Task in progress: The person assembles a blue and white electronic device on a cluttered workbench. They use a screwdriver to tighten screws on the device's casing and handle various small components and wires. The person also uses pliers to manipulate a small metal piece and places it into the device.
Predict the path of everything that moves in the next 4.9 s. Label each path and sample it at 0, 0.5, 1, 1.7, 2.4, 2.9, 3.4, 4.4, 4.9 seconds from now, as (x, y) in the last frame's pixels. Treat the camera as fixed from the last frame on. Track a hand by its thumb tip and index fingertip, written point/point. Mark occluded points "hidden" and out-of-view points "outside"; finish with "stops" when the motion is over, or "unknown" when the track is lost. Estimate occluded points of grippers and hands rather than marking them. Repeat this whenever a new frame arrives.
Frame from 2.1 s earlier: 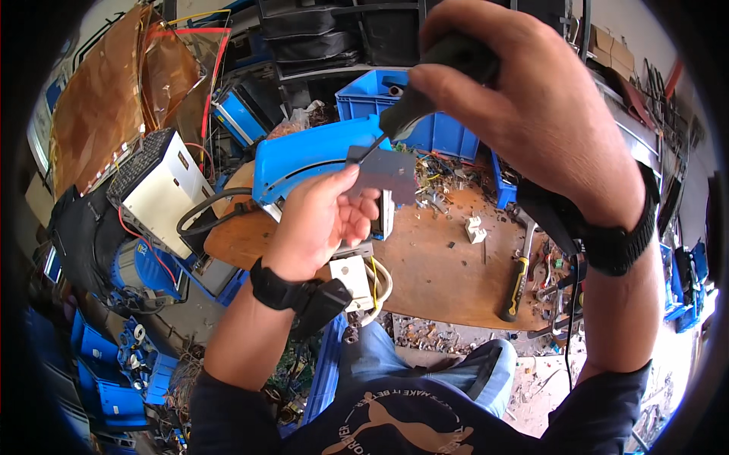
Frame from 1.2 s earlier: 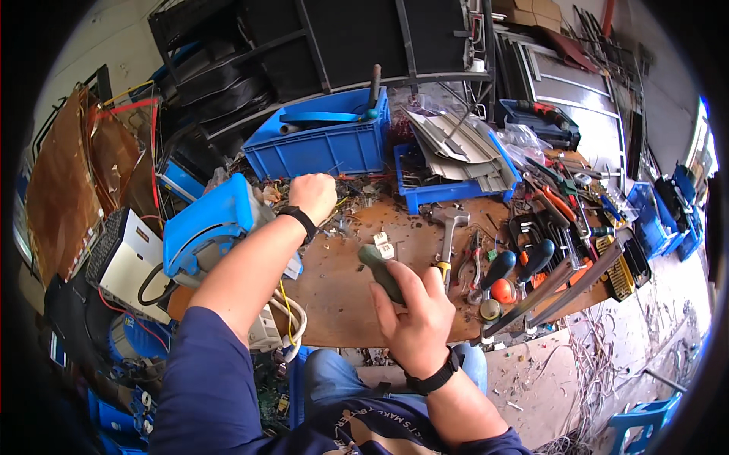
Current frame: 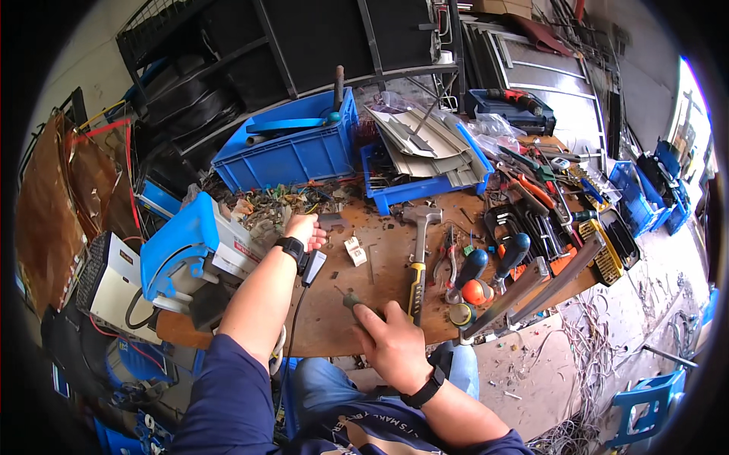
green-handled screwdriver: (353, 303) (367, 251) (400, 236) hidden hidden hidden (387, 260) stops
thin metal hex key: (370, 262) hidden hidden hidden hidden (370, 245) (262, 300) (223, 342) (202, 320)
left hand: (315, 215)/(319, 226) (355, 182)/(342, 183) (130, 306)/(136, 302) (210, 376)/(207, 372) (210, 368)/(210, 366) (204, 371)/(203, 366) (205, 362)/(199, 350) (223, 349)/(217, 336) (201, 358)/(196, 350)
right hand: (361, 332)/(361, 310) (382, 269)/(375, 253) (409, 265)/(411, 257) (399, 261)/(416, 249) (399, 262)/(413, 252) (389, 257)/(400, 253) (290, 321)/(290, 319) (235, 351)/(228, 339) (229, 327)/(226, 322)

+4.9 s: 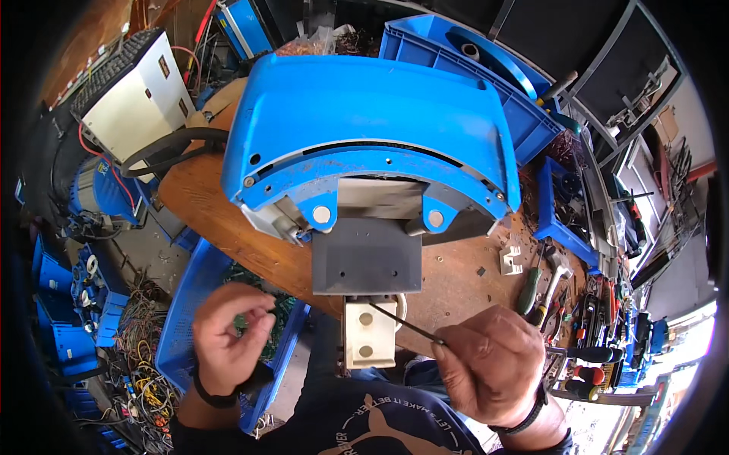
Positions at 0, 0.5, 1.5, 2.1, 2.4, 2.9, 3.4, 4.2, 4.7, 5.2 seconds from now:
thin metal hex key: (404, 323) (397, 321) (399, 322) (395, 320) (386, 321) (362, 306) (337, 287) (381, 276) (370, 277) (375, 267)
red-handled needle-nose pliers: (558, 313) (558, 313) (558, 313) (558, 313) (558, 313) (558, 313) (558, 313) hidden hidden (625, 237)
left hand: (272, 318)/(269, 302) (294, 329)/(292, 314) (346, 379)/(347, 320) (355, 370)/(356, 317) (355, 373)/(356, 317) (315, 337)/(313, 306) (343, 291)/(347, 278) (374, 277)/(375, 273) (361, 275)/(358, 276) (359, 269)/(358, 263)
right hand: (438, 342)/(442, 337) (407, 339)/(408, 332) (406, 330)/(410, 329) (416, 343)/(407, 327) (410, 344)/(403, 332) (395, 346)/(398, 335) (378, 319)/(381, 316) (545, 294)/(548, 289) (557, 295)/(558, 292) (628, 239)/(625, 239)

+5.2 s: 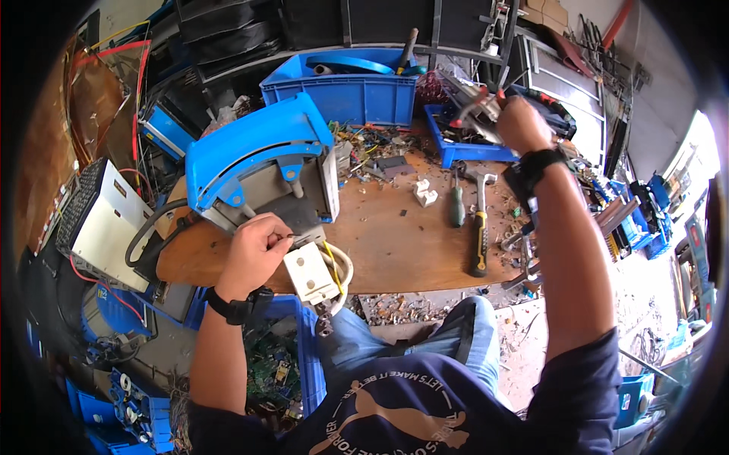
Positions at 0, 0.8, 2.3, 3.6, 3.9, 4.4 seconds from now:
thin metal hex key: (296, 235) (295, 241) (289, 242) (284, 247) (285, 246) (291, 243)
red-handled needle-nose pliers: (476, 109) (412, 211) (334, 239) (332, 237) (333, 234) (323, 214)
left hand: (288, 241)/(284, 237) (288, 245)/(287, 243) (292, 247)/(288, 242) (305, 251)/(298, 237) (307, 250)/(298, 239) (303, 242)/(290, 242)
right hand: (502, 112)/(505, 115) (426, 218)/(388, 218) (383, 249)/(372, 227) (368, 239)/(368, 226) (367, 231)/(364, 218) (347, 195)/(339, 187)

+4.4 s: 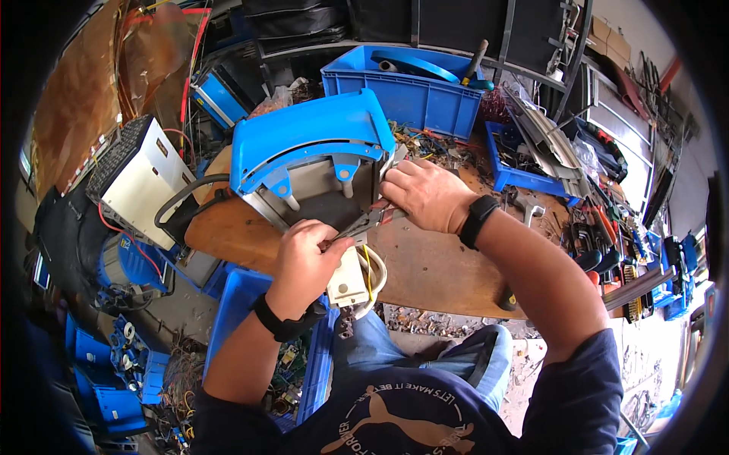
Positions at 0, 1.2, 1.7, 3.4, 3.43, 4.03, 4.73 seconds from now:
red-handled needle-nose pliers: (371, 218) (533, 214) hidden (540, 240) stops
left hand: (345, 241)/(331, 239) (339, 238)/(319, 246) (351, 229)/(324, 240) (326, 243)/(310, 244) (328, 243)/(310, 247) (328, 260)/(331, 238) (331, 229)/(314, 237)
right hand: (398, 201)/(392, 192) (520, 223)/(540, 229) (515, 209)/(534, 194) (333, 246)/(336, 246) (333, 246)/(336, 246) (335, 249)/(339, 246) (326, 249)/(331, 246)

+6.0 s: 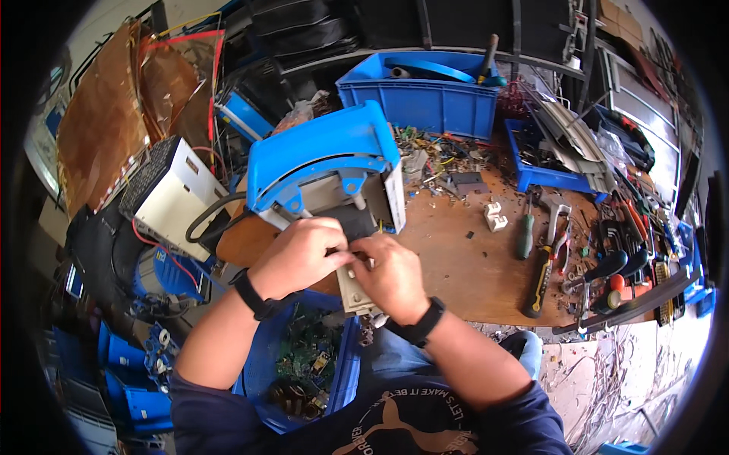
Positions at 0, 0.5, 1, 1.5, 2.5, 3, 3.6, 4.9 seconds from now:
thin metal hex key: (351, 254) (357, 253) (344, 256) (331, 260) (341, 256) (344, 257) hidden (318, 263)
left hand: (350, 260)/(339, 254) (352, 251)/(349, 249) (343, 245)/(344, 239) (333, 268)/(341, 260) (340, 237)/(335, 251) (344, 252)/(337, 254) (337, 245)/(324, 257) (311, 273)/(300, 269)
right hand: (353, 258)/(355, 250) (369, 318)/(358, 299) (371, 324)/(368, 300) (368, 321)/(380, 292) (350, 319)/(355, 277) (351, 319)/(358, 279) (353, 319)/(358, 282) (365, 322)/(364, 283)

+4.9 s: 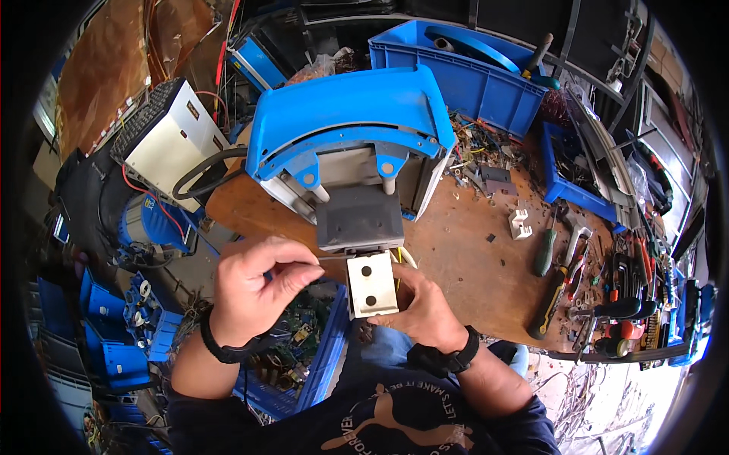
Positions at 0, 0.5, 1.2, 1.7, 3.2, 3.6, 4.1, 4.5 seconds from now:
thin metal hex key: (333, 259) (340, 262) (353, 262) (354, 256) hidden hidden (368, 252) (368, 257)
white bracket with two holes: (372, 286) (381, 297) (384, 306) (385, 311) (390, 309) (386, 314) (370, 300) (381, 305)
left hand: (323, 270)/(309, 263) (337, 293)/(322, 272) (337, 296)/(345, 273) (339, 282)/(355, 265) (353, 293)/(365, 268) (382, 260)/(385, 254) (365, 265)/(357, 256) (367, 267)/(336, 279)
right hand: (368, 321)/(373, 275) (376, 329)/(380, 283) (384, 333)/(381, 286) (380, 337)/(381, 290) (383, 336)/(380, 288) (379, 336)/(378, 288) (372, 330)/(379, 281) (378, 335)/(382, 286)

